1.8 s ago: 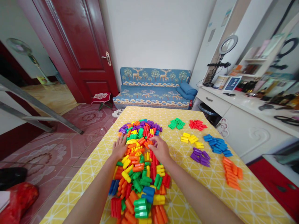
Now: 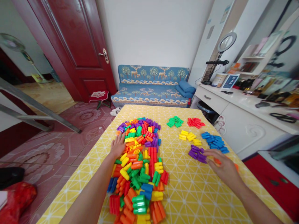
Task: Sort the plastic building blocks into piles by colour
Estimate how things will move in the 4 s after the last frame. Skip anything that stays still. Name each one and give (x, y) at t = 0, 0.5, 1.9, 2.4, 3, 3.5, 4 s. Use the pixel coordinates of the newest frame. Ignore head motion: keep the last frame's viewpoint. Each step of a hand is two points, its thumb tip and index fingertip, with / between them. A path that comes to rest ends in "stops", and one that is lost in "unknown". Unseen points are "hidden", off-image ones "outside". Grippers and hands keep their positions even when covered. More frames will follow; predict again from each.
red three-prong block: (153, 151) (153, 151) (162, 145) (164, 144) (159, 145) (154, 149) (154, 150)
left hand: (124, 142)/(125, 133) (125, 142)/(125, 133) (120, 139)/(123, 133) (158, 158)/(160, 147) (156, 157)/(155, 157) (152, 148)/(152, 148) (151, 149)/(152, 149)
right hand: (207, 159)/(203, 156) (151, 157)/(154, 146) (161, 148)/(160, 145) (162, 147)/(161, 143) (159, 148)/(158, 146) (154, 153)/(153, 154) (155, 155)/(157, 158)

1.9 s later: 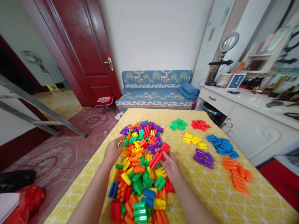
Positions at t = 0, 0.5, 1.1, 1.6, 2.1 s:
red three-prong block: (165, 148) (166, 147) (161, 148) (156, 152) (156, 153)
left hand: (122, 142)/(126, 136) (160, 162)/(162, 151) (158, 161)/(157, 161) (154, 152)/(154, 151) (153, 152)/(154, 152)
right hand: (163, 151)/(163, 148) (164, 150)/(163, 146) (161, 152)/(161, 149) (156, 156)/(155, 157) (157, 159)/(159, 162)

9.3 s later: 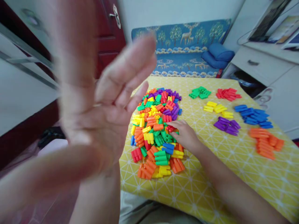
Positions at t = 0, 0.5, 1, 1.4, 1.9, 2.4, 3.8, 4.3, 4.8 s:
red block: (171, 129) (173, 123) (176, 123) (203, 121) (245, 113) (236, 93) (228, 98) hidden hidden
right hand: (172, 132)/(166, 124) (178, 124)/(178, 123) (177, 125)/(175, 121) (206, 121)/(202, 126) (244, 111)/(244, 113) (240, 85)/(239, 88) (226, 98)/(228, 102) (179, 131)/(178, 122) (172, 130)/(169, 116)

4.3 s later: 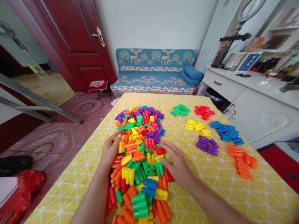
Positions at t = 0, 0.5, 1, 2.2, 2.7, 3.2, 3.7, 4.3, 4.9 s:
red three-prong block: (150, 143) (150, 143) (152, 147) (157, 145) (157, 143) (157, 142) (158, 142) (159, 144) (179, 129)
left hand: (121, 134)/(122, 130) (127, 129)/(128, 124) stops
right hand: (162, 156)/(161, 145) (156, 154)/(151, 138) (155, 150)/(155, 148) (160, 146)/(159, 146) (159, 146)/(158, 145) (160, 145)/(159, 145) (160, 144)/(159, 144) (162, 144)/(162, 141) (183, 130)/(184, 128)

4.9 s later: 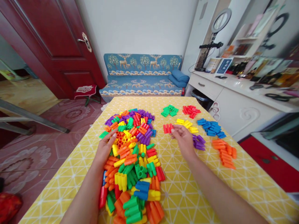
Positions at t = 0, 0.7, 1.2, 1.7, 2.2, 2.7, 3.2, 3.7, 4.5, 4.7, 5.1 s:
red three-prong block: (168, 128) (184, 120) (194, 115) (194, 115) (194, 115) (194, 115) (194, 115) (194, 115) hidden hidden hidden
red two-prong block: (151, 152) (151, 152) (151, 152) (152, 152) (154, 149) (152, 149) (152, 149) (152, 149) (152, 149) (152, 149) (162, 153)
purple block: (149, 134) (149, 134) (149, 134) (149, 134) (149, 134) (149, 133) (163, 137) (183, 149) (184, 137) stops

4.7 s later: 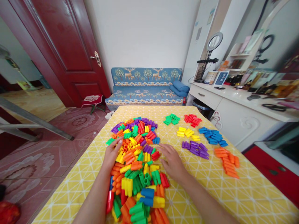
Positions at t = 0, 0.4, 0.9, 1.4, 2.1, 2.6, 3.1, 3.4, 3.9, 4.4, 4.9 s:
red two-prong block: (156, 156) (165, 160) (164, 162) (162, 159) (164, 161) (197, 124) (190, 123) hidden hidden hidden hidden
red two-prong block: (164, 180) (164, 180) (163, 176) (164, 165) (163, 167) stops
right hand: (164, 157)/(157, 148) (165, 157)/(163, 158) (164, 181)/(160, 172) (173, 170)/(162, 154) (165, 161)/(162, 161) (196, 125)/(197, 124) (190, 124)/(189, 123) (184, 125)/(184, 126) (174, 143)/(170, 139) (149, 148)/(148, 138) (150, 146)/(150, 142)

